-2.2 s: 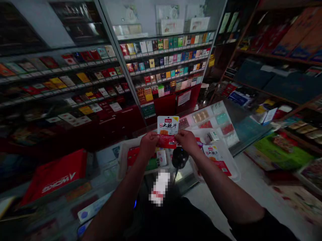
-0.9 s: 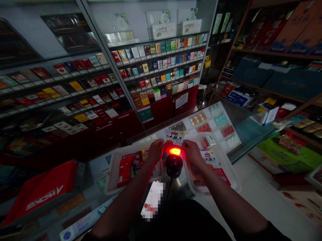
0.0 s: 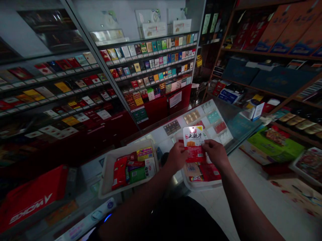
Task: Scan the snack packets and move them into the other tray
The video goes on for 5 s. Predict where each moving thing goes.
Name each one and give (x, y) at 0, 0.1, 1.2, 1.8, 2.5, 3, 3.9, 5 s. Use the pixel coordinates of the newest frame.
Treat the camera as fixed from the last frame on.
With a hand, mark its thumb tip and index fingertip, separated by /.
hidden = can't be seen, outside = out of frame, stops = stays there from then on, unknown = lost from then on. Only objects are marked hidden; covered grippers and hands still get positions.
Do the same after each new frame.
white and red snack packet: (194, 144) (198, 149) (202, 163) stops
green and white snack packet: (137, 174) (137, 174) (137, 174) (137, 174) (137, 174) (132, 167) (166, 148) (179, 150)
left hand: (189, 152)/(186, 148) (197, 162)/(193, 155) (169, 182)/(171, 181) (132, 179)/(130, 179) unknown
right hand: (203, 145)/(202, 145) (207, 151)/(206, 151) (176, 167)/(174, 167) (146, 181)/(146, 171) (143, 180)/(145, 174) (147, 166)/(148, 155) (179, 145)/(179, 143) (189, 148)/(189, 148)

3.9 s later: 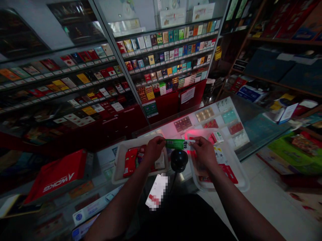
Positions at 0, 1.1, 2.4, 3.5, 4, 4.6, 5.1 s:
green and white snack packet: (178, 144) (191, 148) (187, 143) (177, 142) (181, 140) (208, 149) (220, 161)
left hand: (165, 142)/(166, 142) (175, 145)/(177, 146) (180, 143)/(181, 143) (169, 141)/(166, 137) (170, 136)/(169, 135) (200, 151)/(198, 144) (218, 160)/(211, 147)
right hand: (192, 142)/(191, 141) (202, 147)/(201, 147) (196, 139)/(195, 136) (190, 145)/(187, 145) (194, 143)/(192, 143) (225, 151)/(223, 151) (236, 170)/(235, 172)

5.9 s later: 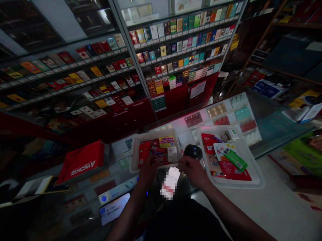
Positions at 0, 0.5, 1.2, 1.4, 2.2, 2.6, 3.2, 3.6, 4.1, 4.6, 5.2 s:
red snack packet: (144, 151) (144, 151) (145, 153) (150, 150) (182, 127) (192, 126) (195, 131) (198, 130) (219, 138) (222, 155) (222, 157)
left hand: (159, 161)/(159, 158) (137, 162)/(139, 158) (136, 159)/(136, 157) (143, 154)/(146, 155) (183, 135)/(182, 135) (194, 131)/(194, 133) (196, 136)/(195, 139) (197, 135)/(197, 136) (220, 146)/(219, 141) (227, 170)/(226, 164) (190, 168)/(190, 166)

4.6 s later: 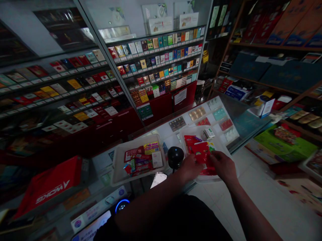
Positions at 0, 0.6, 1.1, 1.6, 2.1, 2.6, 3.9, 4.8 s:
small white packet: (157, 159) (157, 159) (156, 160) (154, 161) (153, 161) (154, 150) (176, 138) (179, 136)
left hand: (205, 166)/(204, 161) (170, 169)/(171, 168) (149, 164)/(150, 160) (151, 165)/(153, 164) (151, 166)/(153, 162) (151, 150)/(152, 148) (171, 139)/(174, 139) (175, 137)/(178, 138)
right hand: (211, 155)/(211, 154) (184, 162)/(181, 160) (153, 163)/(153, 158) (151, 160)/(153, 157) (153, 161)/(154, 155) (162, 148)/(159, 145) (181, 141)/(179, 143) (184, 140)/(182, 138)

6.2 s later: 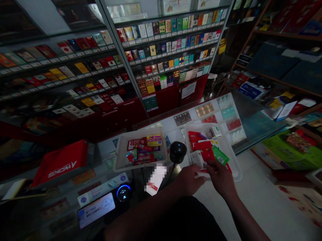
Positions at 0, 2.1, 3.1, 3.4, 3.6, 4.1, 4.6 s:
red snack stick: (145, 157) (145, 143) (184, 135) (185, 136) (185, 138) (186, 140) (197, 137)
left hand: (205, 180)/(204, 174) (136, 142)/(137, 140) (175, 132)/(176, 132) (176, 134)/(178, 134) (176, 135)/(178, 135) (175, 137)/(177, 136) (187, 135)/(190, 135)
right hand: (208, 165)/(207, 162) (155, 147)/(155, 145) (195, 137)/(194, 134) (197, 139)/(196, 137) (197, 141)/(195, 139) (196, 143)/(194, 141) (209, 142)/(208, 138)

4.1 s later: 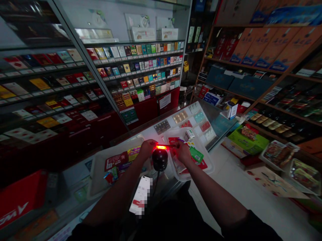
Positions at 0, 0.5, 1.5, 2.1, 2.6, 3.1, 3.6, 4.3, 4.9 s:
red snack stick: (166, 147) (175, 142) (198, 159) stops
purple snack stick: (127, 166) (127, 166) (127, 166) (127, 166) (127, 168) (123, 162) (136, 147) (155, 145) (156, 145)
left hand: (155, 146)/(158, 145) (165, 142)/(168, 141) (141, 166)/(143, 167) (123, 169)/(122, 166) (117, 168)/(118, 167) (109, 164)/(109, 164) (122, 148)/(121, 145) (143, 142)/(144, 140) (145, 142)/(145, 139)
right hand: (175, 148)/(173, 146) (185, 144)/(184, 141) (156, 152)/(155, 149) (134, 166)/(133, 162) (133, 167)/(132, 164) (135, 158)/(132, 160) (149, 144)/(148, 145) (167, 146)/(165, 146) (168, 146)/(166, 147)

